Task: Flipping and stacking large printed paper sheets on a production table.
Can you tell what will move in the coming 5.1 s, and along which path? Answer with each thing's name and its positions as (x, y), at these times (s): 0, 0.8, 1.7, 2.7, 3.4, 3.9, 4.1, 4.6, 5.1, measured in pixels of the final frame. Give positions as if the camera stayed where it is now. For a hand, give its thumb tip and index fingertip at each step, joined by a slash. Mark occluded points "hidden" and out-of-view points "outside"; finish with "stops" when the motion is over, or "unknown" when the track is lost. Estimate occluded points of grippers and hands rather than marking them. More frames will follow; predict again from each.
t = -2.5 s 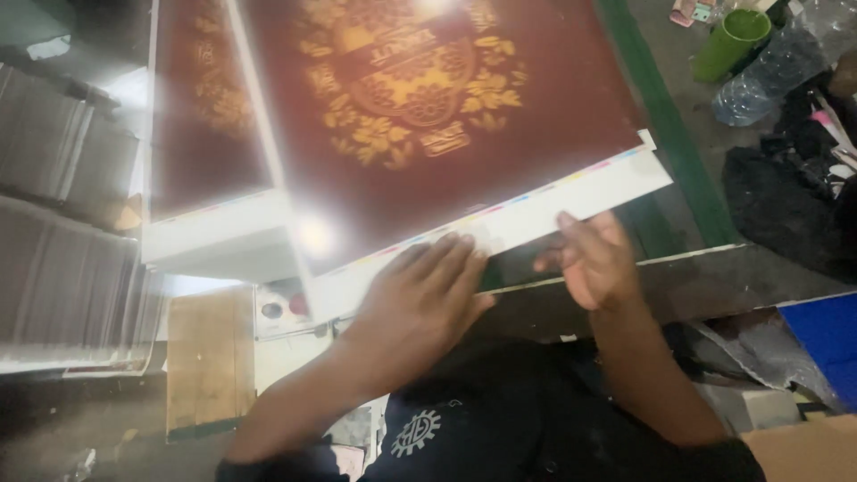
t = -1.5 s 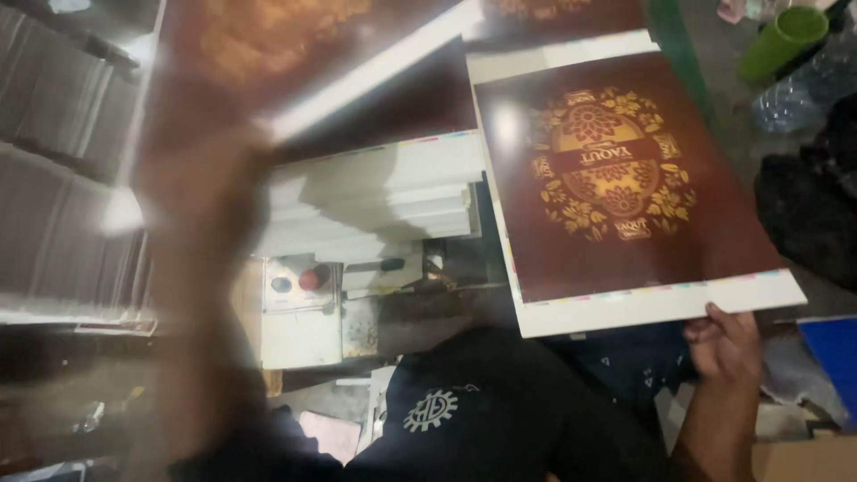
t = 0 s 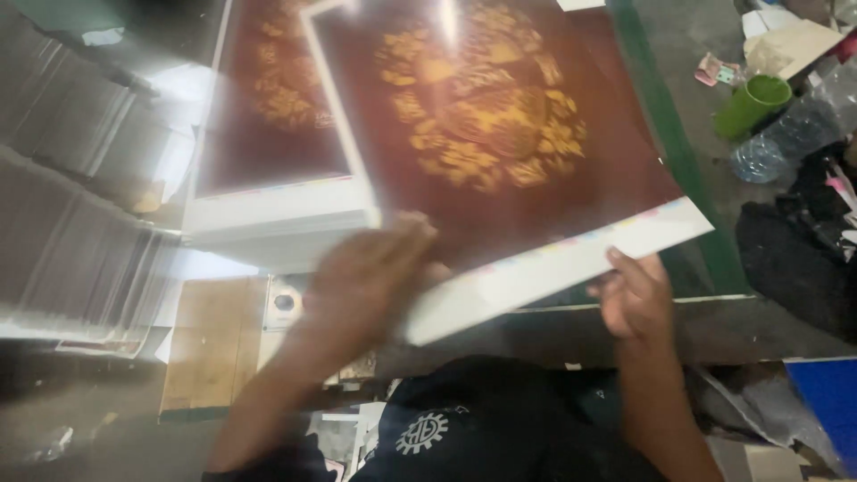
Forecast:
maroon and gold printed sheet: (482, 94) (607, 201) (554, 150) (571, 3) hidden hidden hidden hidden hidden
maroon and gold printed sheet: (279, 74) (303, 81) (328, 83) (594, 143) (584, 197) (560, 147) (552, 134) (552, 134) hidden
maroon and gold printed sheet: hidden (392, 130) (392, 130) (392, 130) (330, 80) (325, 71) (315, 67) (432, 100) (602, 153)
maroon and gold printed sheet: hidden hidden hidden hidden hidden hidden (402, 138) (402, 138) (319, 90)
left hand: (438, 276)/(427, 237) (248, 155)/(266, 148) (307, 258)/(315, 223) (355, 229)/(324, 167) (308, 221)/(308, 225) (326, 237)/(328, 230) (274, 180)/(284, 175) (494, 289)/(498, 256) (371, 264)/(339, 224)
right hand: (615, 250)/(614, 225) (697, 350)/(702, 333) (619, 260)/(635, 249) (694, 313)/(692, 300) (658, 332)/(659, 314) (633, 254)/(629, 250) (637, 284)/(647, 277) (577, 249)/(569, 218) (679, 315)/(684, 308)

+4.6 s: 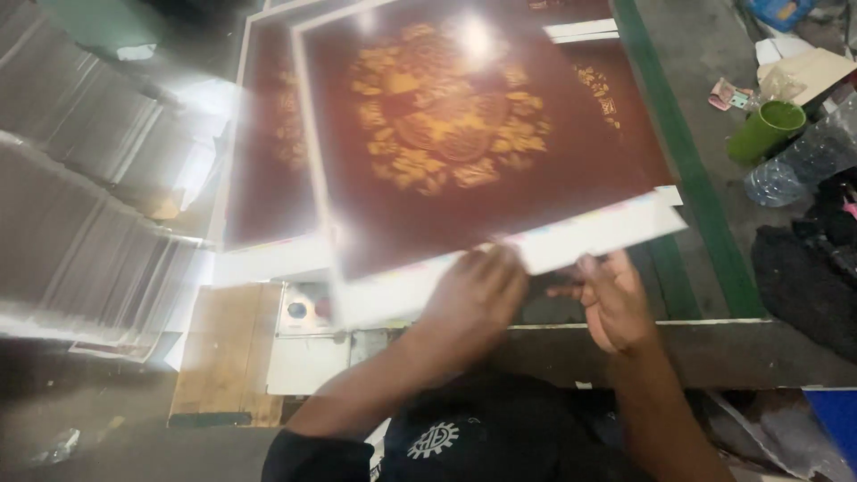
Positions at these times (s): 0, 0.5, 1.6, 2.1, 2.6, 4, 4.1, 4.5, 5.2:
maroon and gold printed sheet: (449, 107) (613, 164) (573, 168) (631, 90) (631, 90) hidden hidden hidden hidden
maroon and gold printed sheet: (274, 120) (339, 97) (326, 97) (447, 93) (574, 151) (581, 166) (581, 166) hidden hidden
maroon and gold printed sheet: hidden hidden (450, 154) (450, 154) (450, 154) (369, 100) (389, 108) (484, 96) (614, 191)
maroon and gold printed sheet: hidden hidden hidden hidden hidden hidden hidden (307, 103) (357, 98)
left hand: (503, 294)/(508, 261) (383, 266)/(353, 226) (331, 253)/(333, 226) (506, 261)/(510, 233) (376, 233)/(352, 190) (328, 241)/(333, 231) (367, 248)/(363, 238) (527, 299)/(524, 263) (354, 241)/(332, 205)
right hand: (587, 258)/(580, 227) (690, 329)/(695, 322) (642, 281)/(660, 274) (578, 266)/(578, 225) (677, 324)/(672, 308) (648, 305)/(657, 296) (638, 310)/(642, 297) (580, 248)/(565, 237) (698, 357)/(702, 350)

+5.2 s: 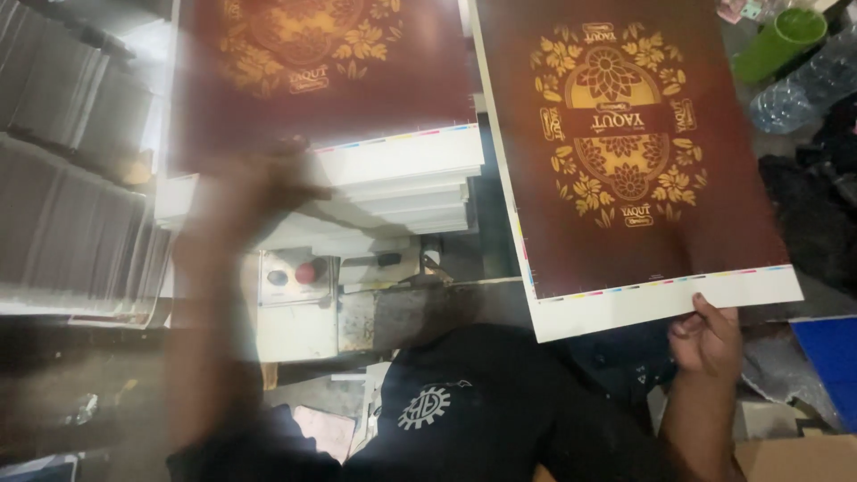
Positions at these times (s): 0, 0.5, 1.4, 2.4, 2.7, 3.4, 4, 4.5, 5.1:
maroon and gold printed sheet: (619, 123) (613, 163) (609, 74) hidden hidden hidden hidden hidden hidden
maroon and gold printed sheet: (308, 20) (310, 43) (379, 37) (623, 132) (611, 158) (566, 109) (632, 41) hidden hidden
maroon and gold printed sheet: hidden hidden (202, 100) (316, 19) (269, 38) (329, 46) (451, 15) (586, 91) (606, 163)
maroon and gold printed sheet: hidden hidden hidden hidden (396, 89) (396, 89) (396, 89) (396, 89) (237, 60)
left hand: (327, 197)/(298, 156) (292, 197)/(298, 186) (415, 222)/(406, 206) (327, 196)/(296, 144) (241, 115)/(258, 126) (333, 215)/(335, 193) (498, 257)/(505, 219) (351, 193)/(319, 143) (252, 102)/(258, 116)
right hand: (697, 297)/(702, 290) (690, 304)/(697, 298) (604, 239)/(603, 220) (707, 303)/(715, 289) (705, 309)/(711, 296) (648, 221)/(648, 212) (579, 205)/(570, 184) (681, 276)/(682, 263) (703, 310)/(708, 305)

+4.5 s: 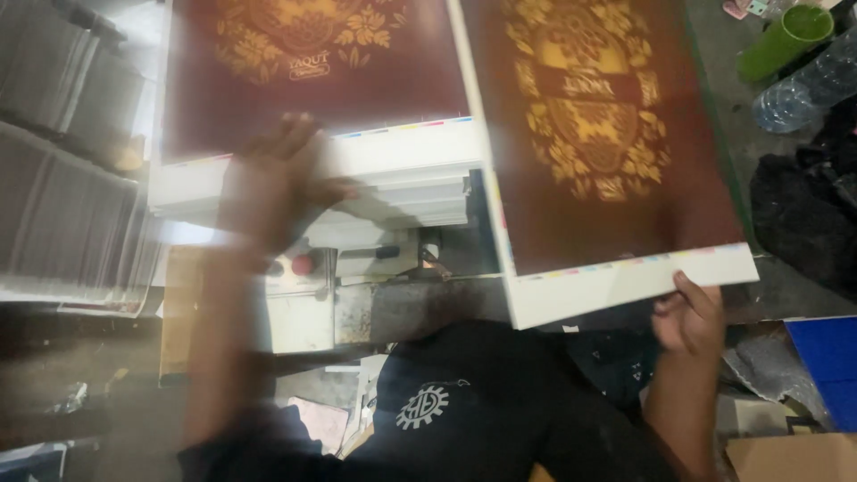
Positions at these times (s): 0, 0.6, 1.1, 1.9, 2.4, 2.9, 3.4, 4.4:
maroon and gold printed sheet: (589, 87) (607, 160) (577, 112) (639, 34) hidden hidden hidden hidden
maroon and gold printed sheet: (311, 20) (232, 47) (321, 32) (429, 15) (569, 77) (622, 157) (580, 120) (588, 12)
maroon and gold printed sheet: hidden (386, 83) (386, 83) (386, 83) (386, 83) (304, 27) (308, 26) outside
left hand: (350, 186)/(319, 135) (251, 91)/(257, 105) (325, 194)/(335, 174) (480, 255)/(496, 220) (338, 178)/(311, 131) (296, 149)/(300, 135) (329, 188)/(297, 122) (353, 146)/(344, 112)
right hand: (679, 275)/(680, 262) (699, 309)/(704, 303) (654, 226)/(662, 212) (567, 227)/(548, 193) (671, 258)/(682, 233) (716, 307)/(725, 292) (658, 235)/(668, 220) (600, 221)/(599, 197)

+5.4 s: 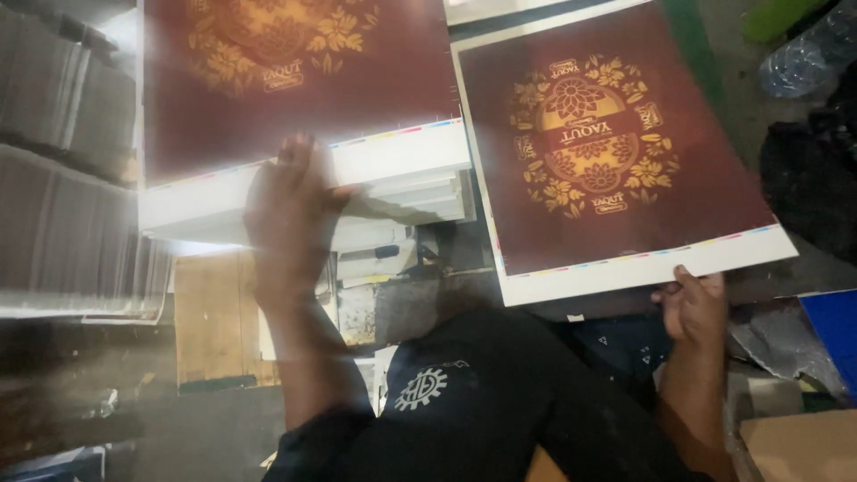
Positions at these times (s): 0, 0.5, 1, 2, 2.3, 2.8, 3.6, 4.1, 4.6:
maroon and gold printed sheet: (589, 137) (563, 84) (548, 30) hidden hidden hidden hidden hidden hidden
maroon and gold printed sheet: (281, 16) (272, 12) (274, 3) (584, 46) (606, 120) (562, 80) (670, 53) hidden hidden
maroon and gold printed sheet: hidden hidden hidden (295, 24) (296, 33) (295, 31) outside (584, 84) (585, 144)
maroon and gold printed sheet: hidden hidden hidden hidden hidden hidden (224, 19) (224, 19) (283, 42)
left hand: (350, 188)/(321, 156) (327, 192)/(316, 173) (298, 154)/(292, 156) (386, 200)/(373, 184) (352, 213)/(326, 172) (321, 220)/(332, 193) (534, 244)/(529, 212) (375, 199)/(314, 149) (325, 192)/(311, 189)
right hand: (679, 265)/(688, 252) (633, 193)/(640, 183) (625, 226)/(628, 209) (674, 235)/(679, 217) (694, 271)/(696, 261) (643, 186)/(644, 178) (586, 196)/(574, 170) (687, 263)/(693, 249) (690, 283)/(694, 266)

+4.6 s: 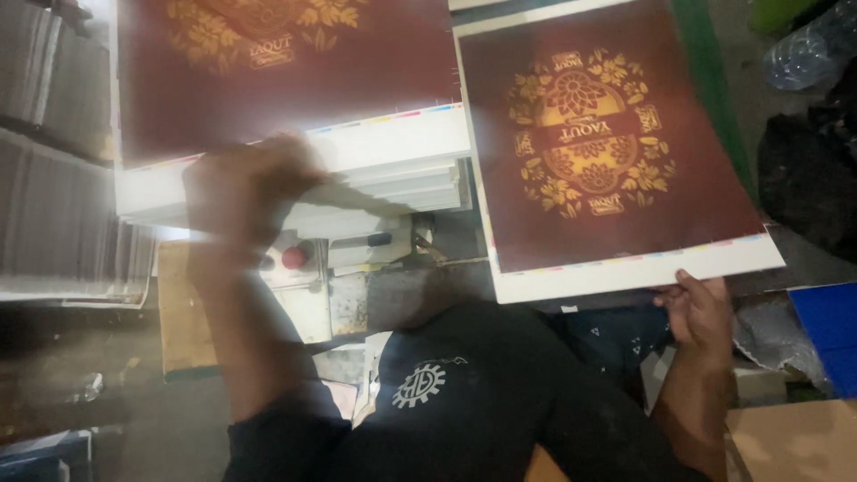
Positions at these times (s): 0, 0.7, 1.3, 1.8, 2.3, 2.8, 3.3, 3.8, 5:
maroon and gold printed sheet: (592, 134) (572, 41) hidden hidden hidden hidden hidden hidden hidden
maroon and gold printed sheet: (268, 13) outside outside (618, 94) (600, 128) (566, 66) (640, 29) hidden hidden
maroon and gold printed sheet: hidden hidden outside outside (254, 9) (270, 4) (414, 7) (522, 44) (567, 81)
maroon and gold printed sheet: hidden hidden hidden hidden (394, 73) (394, 73) (394, 73) (394, 73) (286, 13)
left hand: (315, 177)/(300, 174) (358, 156)/(343, 148) (485, 264)/(474, 226) (335, 183)/(292, 132) (251, 127)/(252, 135) (285, 167)/(288, 157) (509, 239)/(504, 210) (357, 177)/(333, 148) (326, 180)/(330, 160)
right hand: (681, 271)/(686, 255) (628, 210)/(630, 196) (616, 188)/(619, 161) (704, 262)/(712, 254) (688, 263)/(694, 249) (647, 195)/(655, 186) (562, 224)/(548, 193) (646, 231)/(649, 215) (646, 206)/(654, 192)

